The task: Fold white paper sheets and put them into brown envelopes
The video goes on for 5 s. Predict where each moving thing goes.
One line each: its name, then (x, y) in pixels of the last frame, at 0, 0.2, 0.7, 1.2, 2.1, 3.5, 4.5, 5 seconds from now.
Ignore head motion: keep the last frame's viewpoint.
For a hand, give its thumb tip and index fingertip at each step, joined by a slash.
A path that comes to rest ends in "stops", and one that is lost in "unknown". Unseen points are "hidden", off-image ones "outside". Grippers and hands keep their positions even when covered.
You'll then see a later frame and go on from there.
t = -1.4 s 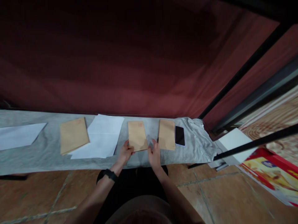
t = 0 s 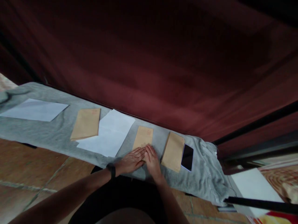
left hand: (143, 162)/(148, 154) (141, 168)/(147, 159) (142, 169)/(148, 160) (139, 168)/(144, 163) (139, 169)/(144, 163) (147, 148)/(150, 141) (138, 161)/(143, 155) (142, 169)/(144, 159)
right hand: (147, 154)/(145, 147) (142, 147)/(140, 141) (142, 139)/(142, 132) (140, 157)/(137, 148) (141, 144)/(141, 136) (145, 165)/(144, 159) (139, 169)/(141, 159) (143, 169)/(143, 159)

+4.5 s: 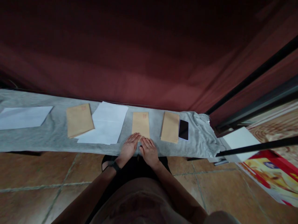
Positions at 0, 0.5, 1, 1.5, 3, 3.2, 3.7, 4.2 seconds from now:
brown envelope: (141, 126) (141, 126) (140, 125) (141, 126) (148, 118) (147, 124) (143, 126) (144, 127)
left hand: (138, 143)/(142, 137) (142, 148)/(143, 140) (147, 132)/(147, 125) (148, 125)/(147, 119) (146, 134)/(143, 128) (142, 136)/(138, 129) (137, 139)/(137, 134) (152, 123)/(152, 117)
right hand: (140, 148)/(140, 140) (144, 148)/(143, 140) (143, 147)/(143, 140) (142, 148)/(141, 140) (147, 133)/(143, 135) (145, 135)/(143, 139) (147, 144)/(145, 138) (145, 146)/(146, 137)

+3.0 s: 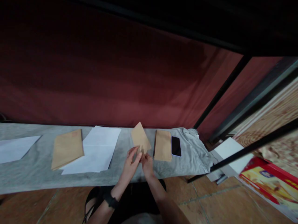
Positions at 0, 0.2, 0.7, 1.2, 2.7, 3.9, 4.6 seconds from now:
brown envelope: (141, 138) (140, 144) (137, 147) stops
left hand: (139, 154)/(137, 148) (136, 157)/(132, 150) (130, 161)/(131, 157) (145, 143)/(145, 137) (137, 177)/(141, 164) (139, 162)/(142, 154) (144, 152)/(146, 145)
right hand: (140, 153)/(136, 156) (139, 155)/(137, 160) (141, 166)/(139, 160) (139, 168)/(140, 158) (136, 144)/(141, 137) (138, 175)/(140, 163) (139, 173)/(140, 162)

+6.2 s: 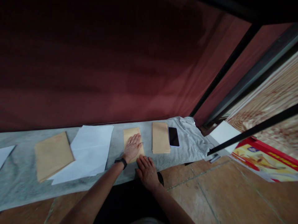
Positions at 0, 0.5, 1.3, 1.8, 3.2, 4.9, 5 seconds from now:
left hand: (141, 145)/(141, 137) (137, 167)/(139, 156) (138, 171)/(141, 159) (138, 172)/(141, 159) (141, 140)/(140, 133) (134, 175)/(132, 161) (134, 175)/(132, 161)
right hand: (136, 171)/(137, 160) (140, 166)/(138, 159) (134, 142)/(136, 135) (134, 141)/(138, 134) (138, 161)/(139, 152) (143, 155)/(141, 155) (141, 154)/(140, 156)

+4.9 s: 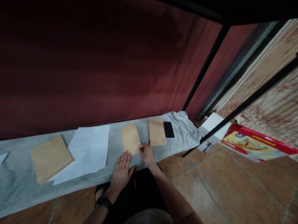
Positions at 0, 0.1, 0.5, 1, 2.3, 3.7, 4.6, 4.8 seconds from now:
brown envelope: (131, 139) (130, 138) (142, 134) (143, 137) (156, 131) stops
white paper sheet: (91, 149) (91, 149) (91, 149) (91, 149) (91, 149) (91, 149) (93, 152) (104, 155)
left hand: (134, 166)/(131, 154) (134, 166)/(131, 155) (131, 164)/(130, 155) (143, 149)/(142, 147) (154, 138)/(153, 134) (147, 142)/(145, 135) (105, 172)/(111, 164) (120, 169)/(126, 162)
right hand: (141, 148)/(140, 149) (139, 147)/(139, 149) (149, 140)/(150, 142) (155, 145)/(155, 146) (165, 142)/(164, 142) (154, 154)/(152, 147) (142, 158)/(139, 151) (138, 154)/(135, 151)

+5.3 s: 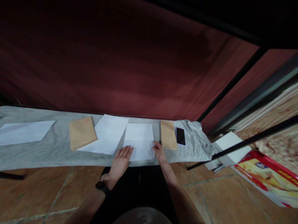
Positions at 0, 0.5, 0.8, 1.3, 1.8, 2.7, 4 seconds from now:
left hand: (126, 160)/(134, 149) (127, 161)/(133, 150) (147, 149)/(147, 141) (139, 132)/(137, 126) (148, 134)/(149, 129) (129, 157)/(135, 153) (126, 147)/(125, 140)
right hand: (154, 148)/(151, 143) (143, 153)/(142, 145) (142, 155)/(142, 146) (141, 153)/(143, 145) (141, 153)/(143, 145) (148, 153)/(144, 147) (154, 150)/(155, 143)

